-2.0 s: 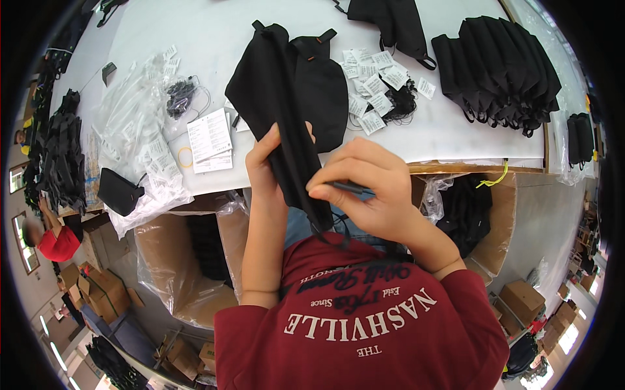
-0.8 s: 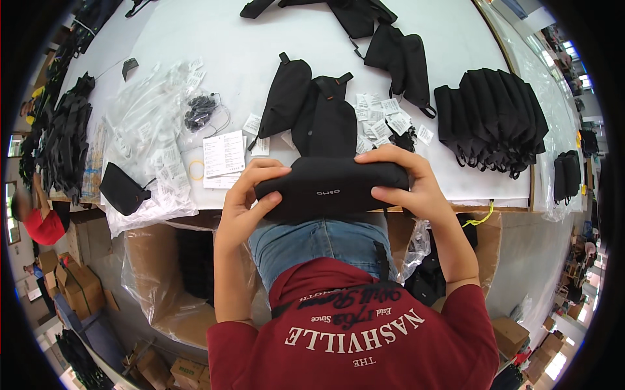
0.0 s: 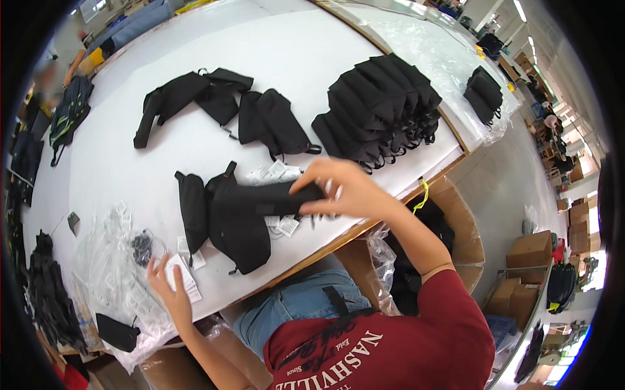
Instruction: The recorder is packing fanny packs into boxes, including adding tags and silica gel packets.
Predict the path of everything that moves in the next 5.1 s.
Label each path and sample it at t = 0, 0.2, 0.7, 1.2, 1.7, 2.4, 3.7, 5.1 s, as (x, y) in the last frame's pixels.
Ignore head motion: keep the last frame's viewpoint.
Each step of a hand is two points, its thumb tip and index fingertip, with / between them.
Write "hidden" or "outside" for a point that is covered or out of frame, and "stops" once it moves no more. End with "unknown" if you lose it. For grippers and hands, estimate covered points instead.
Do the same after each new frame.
black zippered fanny pack: (269, 200) (372, 54) (413, 73) (418, 71) stops
black and white hang tag card: (180, 277) (180, 277) (180, 277) (168, 279) (176, 292) (176, 288) (267, 284) (294, 270)
thin black tag string: hidden hidden hidden hidden (325, 170) (347, 185) (278, 270) (302, 255)
left hand: (177, 269)/(166, 257) (172, 281)/(149, 279) (173, 289)/(153, 284) (162, 294)/(155, 295) (174, 297)/(162, 291) (192, 284)/(166, 280) (274, 286)/(271, 280) (224, 187)/(217, 191)
right hand: (308, 211)/(301, 191) (397, 86)/(404, 70) (421, 78)/(424, 80) (326, 183)/(330, 180) (325, 173)/(331, 172) (353, 191)/(358, 186) (282, 272)/(283, 266) (302, 265)/(305, 268)

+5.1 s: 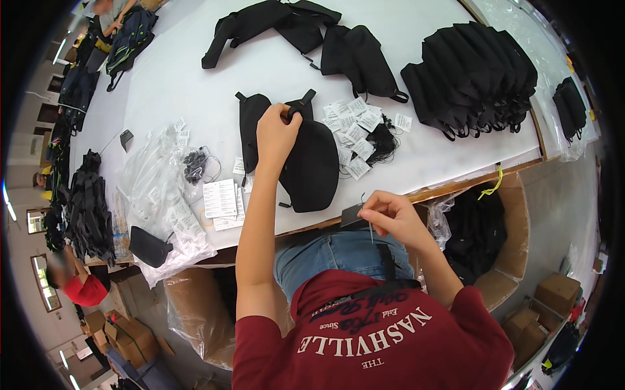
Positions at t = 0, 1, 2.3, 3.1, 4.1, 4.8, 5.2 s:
black zippered fanny pack: (308, 159) (298, 212) (306, 212) (334, 219) (342, 234) (340, 227) (306, 258)
black and white hang tag card: (353, 216) hidden hidden (365, 218) (385, 202) (367, 232) (360, 242)
thin black tag string: (365, 203) (300, 231) (326, 221) (374, 194) (403, 199) (357, 236) (342, 247)
left hand: (296, 114)/(287, 117) (283, 227)/(278, 224) (321, 227)/(316, 227) (321, 218)/(330, 205) (331, 252)/(328, 243) (320, 248)/(320, 243) (288, 274)/(293, 275)
right hand: (363, 214)/(364, 218) (321, 225)/(319, 217) (329, 212)/(332, 214) (394, 158)/(389, 173) (414, 176)/(411, 188) (374, 234)/(364, 211) (353, 252)/(345, 244)

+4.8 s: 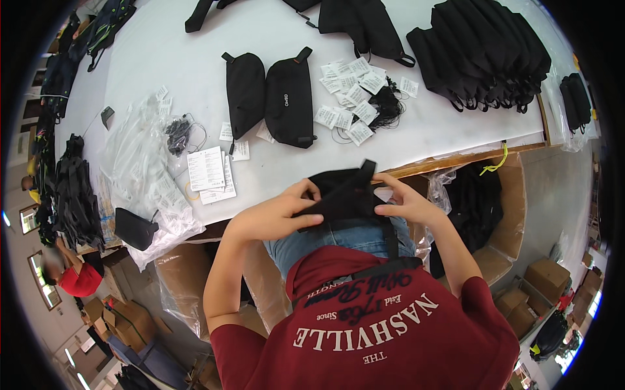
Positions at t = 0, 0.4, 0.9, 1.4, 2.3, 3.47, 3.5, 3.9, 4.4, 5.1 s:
black zippered fanny pack: (340, 198) (303, 231) (319, 255) (302, 232) (321, 214) (271, 166) (268, 165) (254, 157) (288, 164) (303, 179)
black and white hang tag card: (370, 205) (361, 214) (384, 114) (375, 105) hidden (281, 164) (277, 164) hidden hidden hidden
thin black tag string: (360, 208) (341, 219) (373, 173) (352, 164) hidden hidden hidden hidden hidden hidden
left hand: (318, 221)/(319, 214) (284, 249)/(289, 249) (301, 268)/(304, 264) (287, 249)/(279, 237) (310, 233)/(311, 221) (240, 174)/(234, 148) (244, 180)/(249, 150) (239, 169)/(237, 148) (285, 171)/(277, 150) (297, 173)/(300, 153)
right hand: (376, 206)/(365, 180) (353, 225)/(345, 216) (391, 93)/(378, 110) (389, 88)/(383, 103) (326, 218)/(337, 210) (304, 187)/(307, 173) (299, 189)/(301, 174) (322, 122)/(319, 136) (325, 127)/(305, 133) (326, 121)/(331, 113)

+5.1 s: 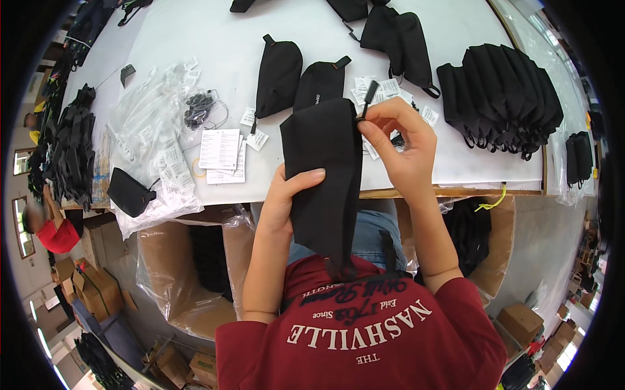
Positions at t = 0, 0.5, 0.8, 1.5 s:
black zippered fanny pack: (324, 177) (318, 180) (322, 182) (313, 188)
left hand: (319, 171)/(323, 154) (313, 174)/(320, 157) (316, 173)/(321, 155) (307, 173)/(315, 164)

